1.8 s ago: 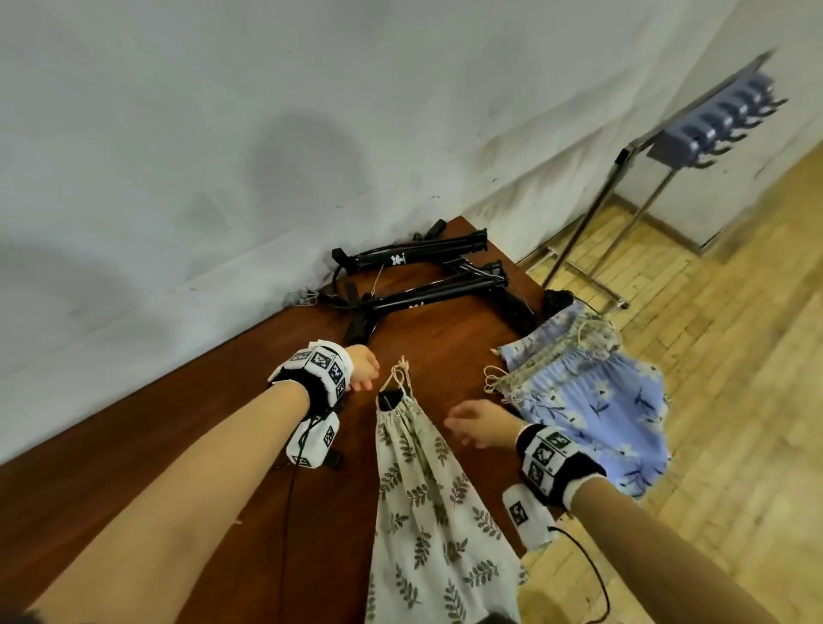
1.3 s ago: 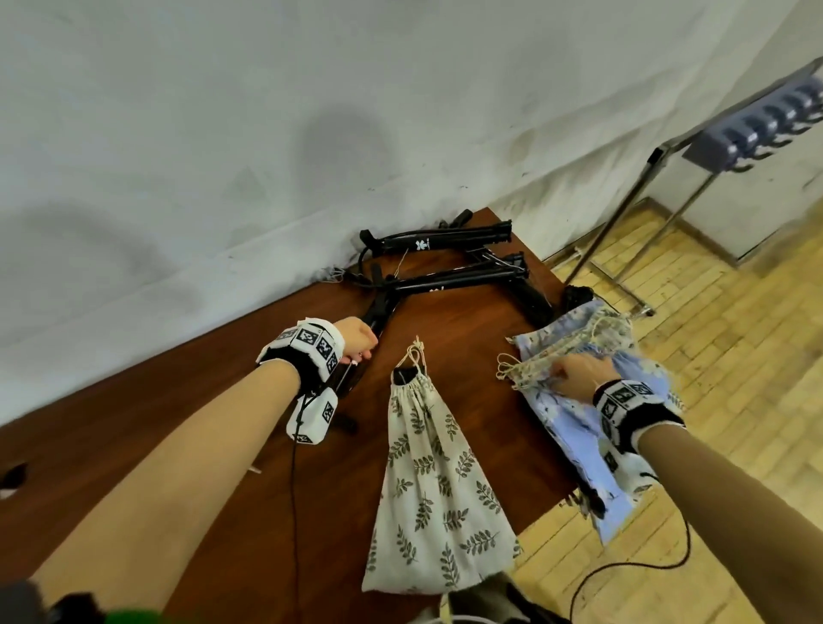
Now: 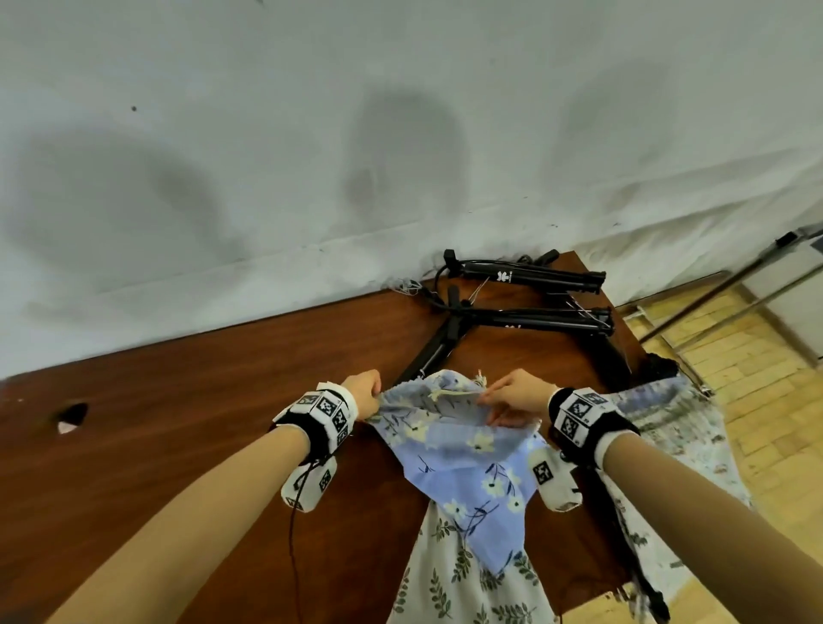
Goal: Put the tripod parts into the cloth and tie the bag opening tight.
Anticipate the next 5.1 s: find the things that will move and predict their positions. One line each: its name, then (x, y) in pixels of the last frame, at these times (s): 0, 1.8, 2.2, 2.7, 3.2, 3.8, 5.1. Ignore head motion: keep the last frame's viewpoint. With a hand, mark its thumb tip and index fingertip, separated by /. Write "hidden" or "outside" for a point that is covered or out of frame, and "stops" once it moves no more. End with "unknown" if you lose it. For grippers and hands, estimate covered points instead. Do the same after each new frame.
blue floral drawstring bag: (465, 463) (419, 462) (497, 472) (598, 498) (636, 494) (662, 495) (612, 509)
black pump-like tripod part: (431, 355) (437, 382) (650, 302) outside (603, 201) (557, 182) (822, 259)
left hand: (368, 402)/(376, 394) (387, 428)/(414, 422) (464, 336)/(508, 350) (721, 401)/(709, 343) (674, 306)/(669, 319) (670, 270)/(698, 287) (654, 412)/(712, 334)
right hand: (488, 403)/(479, 406) (417, 357)/(413, 350) (593, 323)/(617, 299) (808, 312)/outside (666, 478)/(633, 420) (663, 380)/(646, 352) (681, 362)/(696, 302)

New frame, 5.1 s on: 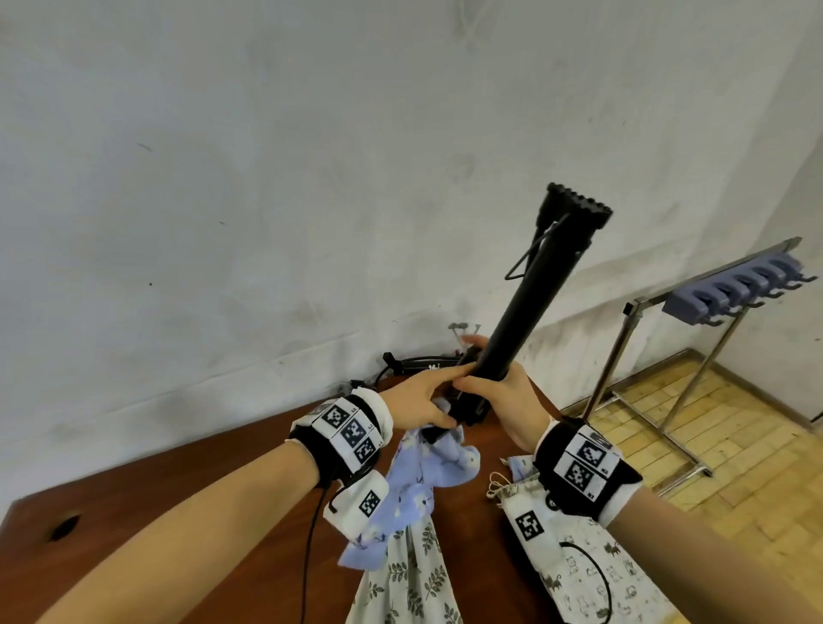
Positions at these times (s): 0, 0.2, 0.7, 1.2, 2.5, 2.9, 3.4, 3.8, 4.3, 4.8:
blue floral drawstring bag: (411, 482) (408, 482) (409, 479) (380, 464) (358, 470) (359, 460) (368, 435) (380, 443) (394, 428) (408, 448)
black pump-like tripod part: (525, 309) (551, 321) (531, 371) (510, 385) (416, 377) (416, 342) (393, 315) (370, 297) (361, 303) (390, 364)
left hand: (455, 420)/(483, 363) (410, 399)/(426, 357) (399, 400)/(413, 377) (380, 400)/(416, 366) (404, 437)/(431, 399) (416, 414)/(410, 379) (422, 377)/(419, 361) (397, 365)/(388, 362) (387, 369)/(378, 368) (413, 412)/(402, 403)
right hand: (456, 382)/(461, 344) (482, 382)/(502, 349) (459, 373)/(461, 363) (415, 407)/(419, 399) (368, 430)/(363, 428) (363, 410)/(371, 384) (379, 402)/(383, 353) (403, 387)/(393, 368) (444, 407)/(446, 412) (446, 394)/(456, 399)

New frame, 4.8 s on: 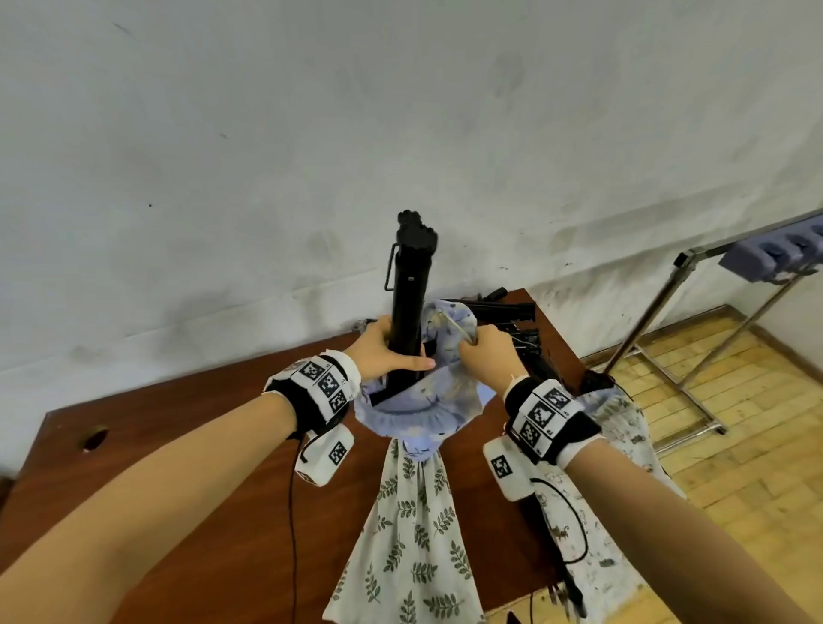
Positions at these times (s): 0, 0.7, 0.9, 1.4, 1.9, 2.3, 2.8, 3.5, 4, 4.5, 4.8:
blue floral drawstring bag: (424, 399) (434, 385) (441, 380) (424, 433) (447, 401) (455, 406) (458, 387) (438, 385) (424, 441) (462, 423) (469, 419)
black pump-like tripod part: (409, 309) (394, 307) (398, 297) (432, 320) (466, 324) (487, 319) (521, 299) (482, 319) (445, 382) (446, 369) (462, 362)
left hand: (431, 362)/(420, 351) (427, 362)/(419, 351) (430, 346)/(396, 323) (413, 360)/(417, 348) (379, 376)/(378, 369) (379, 349)/(366, 360) (359, 320)/(345, 327) (427, 291)/(407, 294) (461, 344)/(444, 325) (473, 343)/(448, 345) (490, 331)/(464, 337)
right hand: (468, 345)/(480, 352) (489, 318)/(484, 325) (481, 314)/(472, 319) (425, 337)/(439, 303) (448, 317)/(462, 314) (467, 313)/(484, 319) (490, 320)/(506, 321) (458, 353)/(477, 349) (436, 418)/(434, 387) (514, 404)/(499, 397) (555, 404)/(534, 398)

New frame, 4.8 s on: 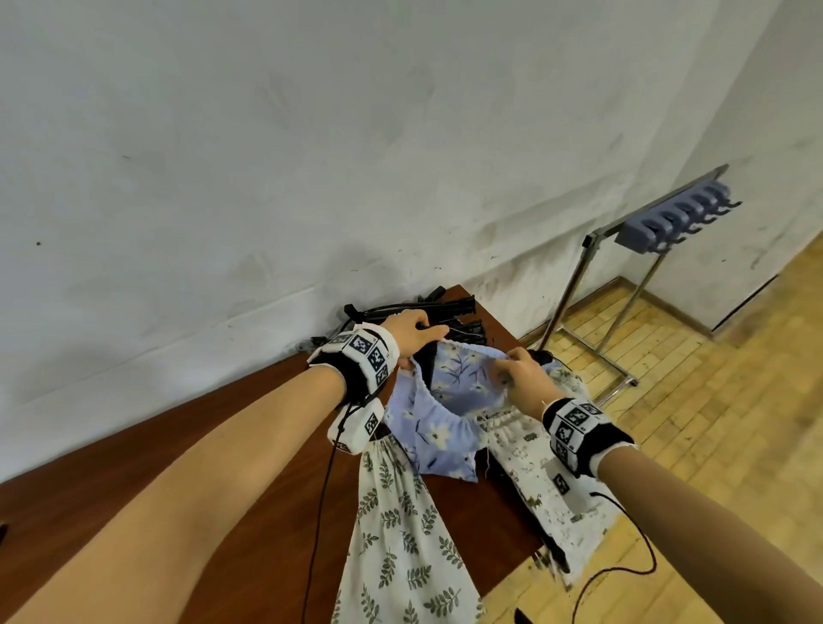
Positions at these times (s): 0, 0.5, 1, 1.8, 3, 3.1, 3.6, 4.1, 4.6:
blue floral drawstring bag: (440, 414) (468, 424) (485, 437) (451, 426) (421, 414) (422, 413) (430, 402) (447, 373) (467, 367)
black pump-like tripod part: (426, 360) (438, 353) (442, 356) (428, 362) (423, 342) (414, 350) (436, 340) (434, 323) (432, 303)
left hand: (447, 327)/(423, 337) (458, 328)/(437, 338) (459, 329)/(433, 335) (403, 360)/(414, 352) (427, 287)/(434, 276) (425, 318)/(437, 274) (454, 336)/(453, 272) (450, 315)/(456, 306) (455, 258)/(458, 250)
right hand: (513, 384)/(493, 383) (552, 378)/(536, 359) (502, 289)/(495, 279) (409, 340)/(407, 319) (408, 346)/(407, 321) (418, 337)/(410, 323) (460, 286)/(453, 289) (468, 287)/(457, 255) (467, 308)/(476, 259)

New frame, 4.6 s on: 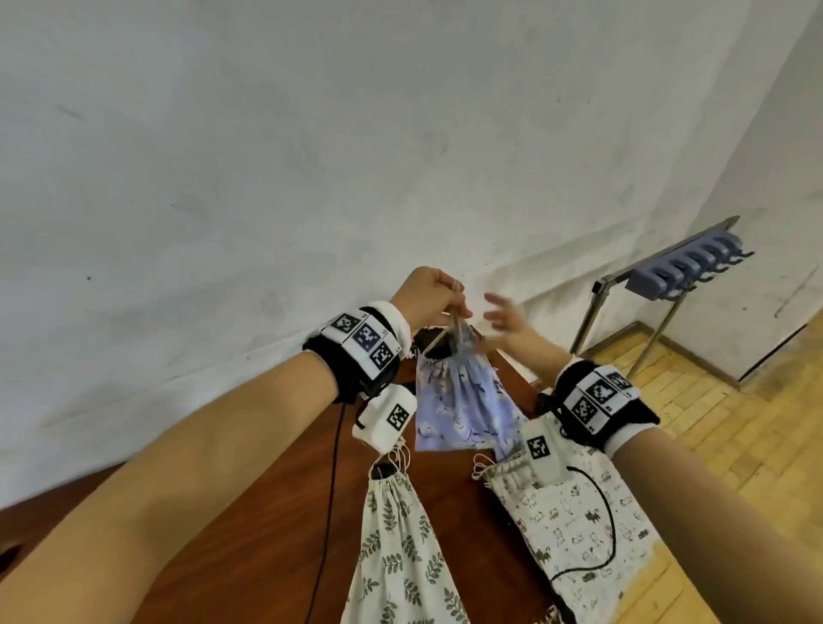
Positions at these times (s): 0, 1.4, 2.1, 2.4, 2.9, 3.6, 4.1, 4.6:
blue floral drawstring bag: (463, 405) (278, 535) (309, 528) (328, 511) stops
black pump-like tripod part: (437, 344) (332, 454) hidden hidden hidden hidden hidden hidden
cream cartoon-print drawstring bag: (576, 528) (576, 528) (576, 528) (576, 528) (560, 525) (497, 436) (430, 447) (422, 438)
left hand: (460, 302)/(462, 295) (322, 412)/(330, 407) (344, 428)/(347, 434) (377, 408)/(383, 414) (449, 428)/(457, 435) (443, 385)/(431, 386) (359, 401)/(363, 409) (382, 406)/(390, 405)
right hand: (472, 349)/(482, 303) (312, 500)/(304, 500) (407, 442)/(403, 444) (521, 436)/(503, 429) (541, 467)/(545, 456) (485, 359)/(511, 375) (440, 413)/(429, 417) (438, 357)/(427, 338)

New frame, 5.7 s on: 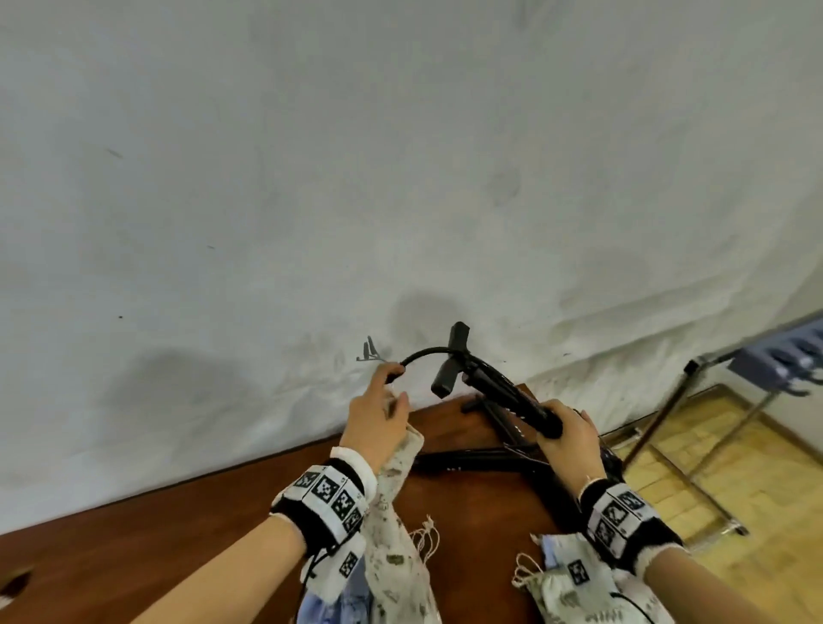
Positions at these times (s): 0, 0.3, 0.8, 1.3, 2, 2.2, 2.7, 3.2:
cream cartoon-print drawstring bag: (392, 540) (375, 571) (468, 618) (476, 603) outside (445, 605) (433, 578) (437, 574)
black pump-like tripod part with white logo: (514, 401) (515, 418) (488, 421) (482, 427) (516, 432) (508, 464) (495, 509) (479, 514)
left hand: (403, 391)/(410, 368) (428, 409)/(432, 396) (484, 454)/(478, 446) (475, 460)/(476, 428) (411, 470)/(428, 485) (399, 468)/(404, 474) (398, 465)/(421, 450) (423, 451)/(473, 417)
right hand: (538, 432)/(531, 417) (532, 451)/(531, 434) (471, 454)/(480, 423) (464, 461)/(463, 424) (493, 459)/(498, 455) (485, 496)/(485, 490) (468, 535)/(462, 524) (444, 524)/(440, 503)

